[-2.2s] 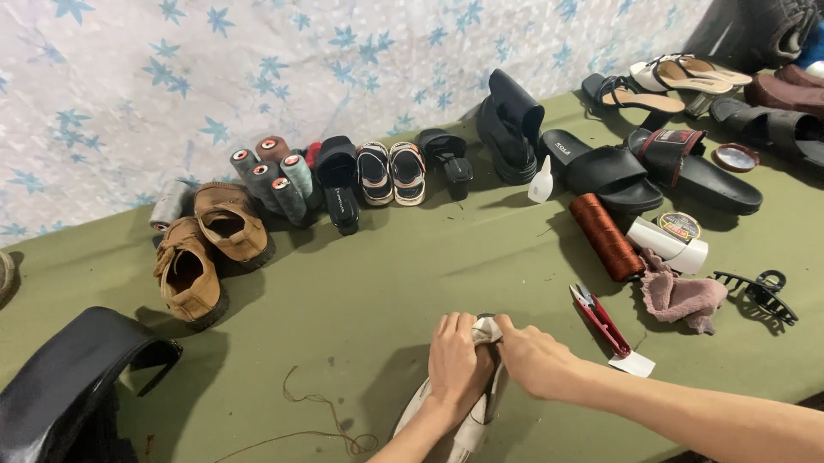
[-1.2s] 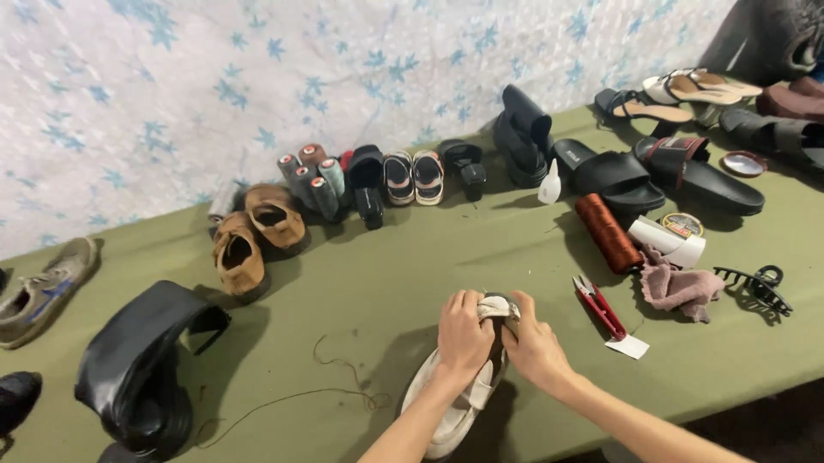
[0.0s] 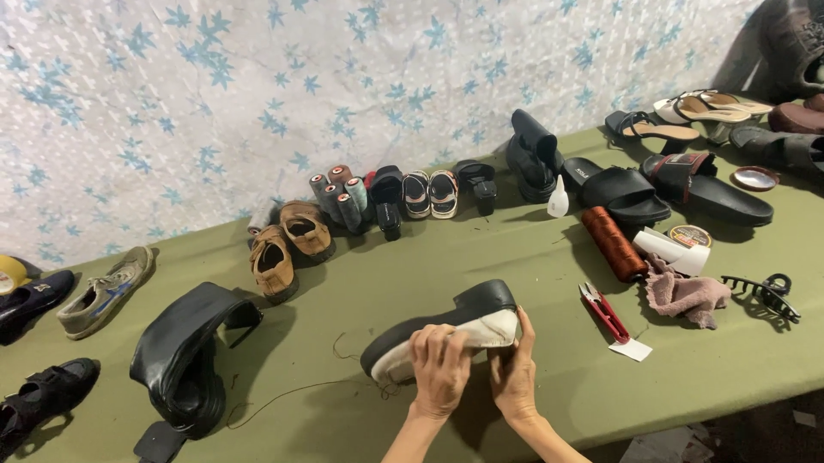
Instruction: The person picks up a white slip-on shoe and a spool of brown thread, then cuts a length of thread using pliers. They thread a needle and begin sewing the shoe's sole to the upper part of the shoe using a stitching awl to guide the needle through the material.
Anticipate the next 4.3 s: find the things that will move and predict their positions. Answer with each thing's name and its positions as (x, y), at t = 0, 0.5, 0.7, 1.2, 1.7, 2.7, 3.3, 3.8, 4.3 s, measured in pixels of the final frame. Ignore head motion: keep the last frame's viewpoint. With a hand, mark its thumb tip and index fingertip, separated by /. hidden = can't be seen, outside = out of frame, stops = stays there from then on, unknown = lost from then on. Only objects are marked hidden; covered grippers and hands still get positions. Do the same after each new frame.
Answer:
left hand: (460, 340)/(464, 336) (453, 348)/(459, 345) (452, 349)/(458, 344) (454, 350)/(455, 342) (456, 347)/(456, 338) (475, 331)/(489, 298) (469, 314)/(487, 283) (472, 313)/(488, 282) (480, 320)/(493, 291)
right hand: (496, 355)/(523, 311) (503, 356)/(519, 312) (502, 358)/(519, 313) (498, 353)/(520, 316) (500, 348)/(522, 315) (496, 348)/(513, 308) (493, 327)/(508, 282) (495, 323)/(503, 286) (493, 331)/(509, 294)

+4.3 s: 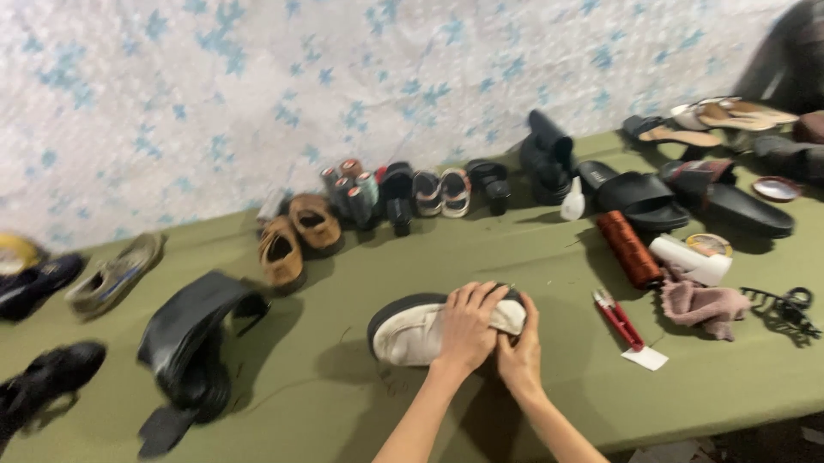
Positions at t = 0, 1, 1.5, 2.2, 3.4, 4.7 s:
length of brown thread: (345, 374) (341, 353) (347, 341) (400, 240) (434, 268) (340, 326)
left hand: (491, 321)/(505, 292) (333, 357)/(341, 360) (328, 348)/(342, 349) (403, 176)/(408, 177) (412, 212)/(414, 204) (521, 295)/(531, 288)
right hand: (503, 332)/(521, 295) (498, 339)/(519, 298) (497, 340)/(518, 299) (497, 342)/(520, 299) (499, 346)/(519, 300) (498, 349)/(521, 301)

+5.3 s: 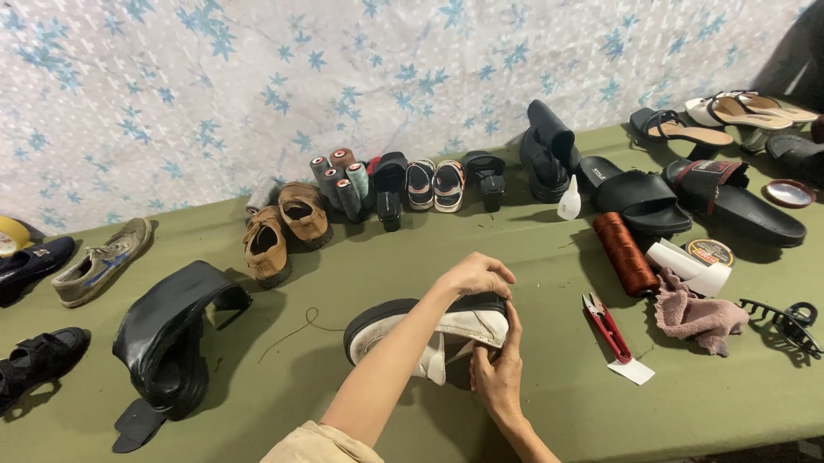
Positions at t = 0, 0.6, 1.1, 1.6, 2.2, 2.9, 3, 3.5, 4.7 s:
left hand: (508, 295)/(513, 286) (505, 290)/(506, 278) (494, 287)/(500, 273) (489, 298)/(494, 284) (488, 289)/(486, 289) (480, 284)/(483, 290) (484, 283)/(484, 289) (477, 287)/(480, 287) (490, 290)/(493, 286)

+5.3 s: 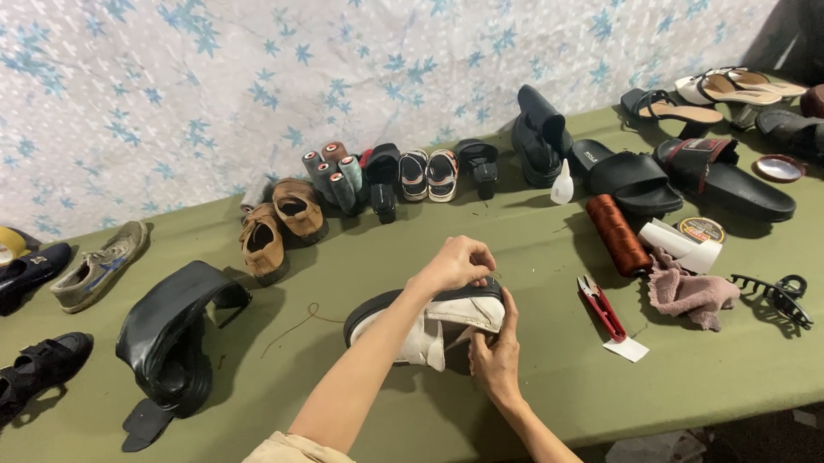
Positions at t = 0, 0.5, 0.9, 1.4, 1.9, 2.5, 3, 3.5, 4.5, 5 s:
left hand: (489, 272)/(492, 274) (489, 276)/(493, 276) (487, 283)/(494, 282) (484, 281)/(486, 282) (484, 274)/(486, 278) (477, 268)/(472, 272) (472, 274)/(466, 279) (470, 271)/(464, 276) (469, 270)/(463, 275) (474, 273)/(470, 271)
right hand: (481, 337)/(503, 289) (481, 336)/(504, 291) (481, 336)/(504, 290) (483, 335)/(505, 291) (486, 336)/(506, 291) (491, 333)/(508, 310) (488, 333)/(489, 350) (489, 327)/(484, 345) (485, 347)/(488, 362) (488, 343)/(496, 345)

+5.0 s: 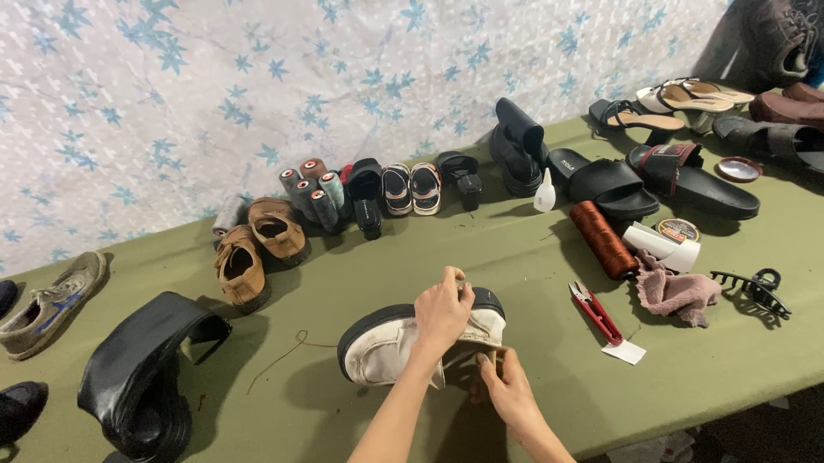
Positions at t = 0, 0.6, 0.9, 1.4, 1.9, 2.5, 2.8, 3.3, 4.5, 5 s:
white slip-on shoe with black sole: (420, 338) (428, 348) stops
length of brown thread: (309, 345) (311, 344) (330, 339) (331, 340) (325, 340) (327, 339) (326, 338) (325, 340) (332, 337) (333, 337)
wooden-handled stitching awl: (496, 364) (498, 369) (497, 369) (495, 382) stops
left hand: (465, 286)/(460, 285) (458, 274)/(464, 274) (501, 289)/(505, 282) (490, 302)/(492, 301) (485, 307)/(485, 301) (482, 307)/(484, 301) (481, 307)/(483, 300) (480, 308)/(483, 301) (486, 298)/(483, 286) (478, 291)/(488, 290)
right hand: (484, 357)/(492, 358) (486, 362)/(506, 314) (485, 363)/(506, 313) (493, 356)/(507, 315) (512, 318)/(501, 303) (509, 313)/(507, 302) (515, 327)/(511, 315) (505, 310)/(504, 307) (495, 279)/(491, 273) (493, 270)/(494, 274)

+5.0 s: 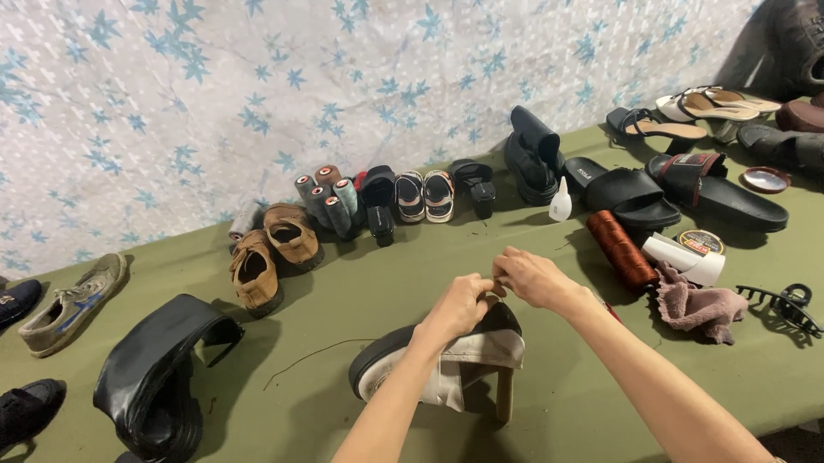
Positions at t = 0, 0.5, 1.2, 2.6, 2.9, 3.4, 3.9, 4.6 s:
white slip-on shoe with black sole: (440, 360) (439, 362) (431, 357) (406, 358) stops
length of brown thread: (340, 342) (343, 344) (337, 348) (327, 349) stops
wooden-handled stitching awl: (505, 394) (505, 394) (512, 382) (480, 355) (482, 361) (478, 365) (473, 361) (479, 365)
left hand: (487, 300)/(497, 299) (495, 303)/(495, 302) (474, 289)/(471, 299) (445, 285)/(442, 294) stops
right hand: (502, 278)/(504, 283) (512, 292)/(510, 284) (499, 382)/(511, 389) (481, 352)/(469, 364) (478, 370)/(495, 379) (475, 368)/(484, 378) (472, 365)/(472, 378) (473, 376)/(488, 386)

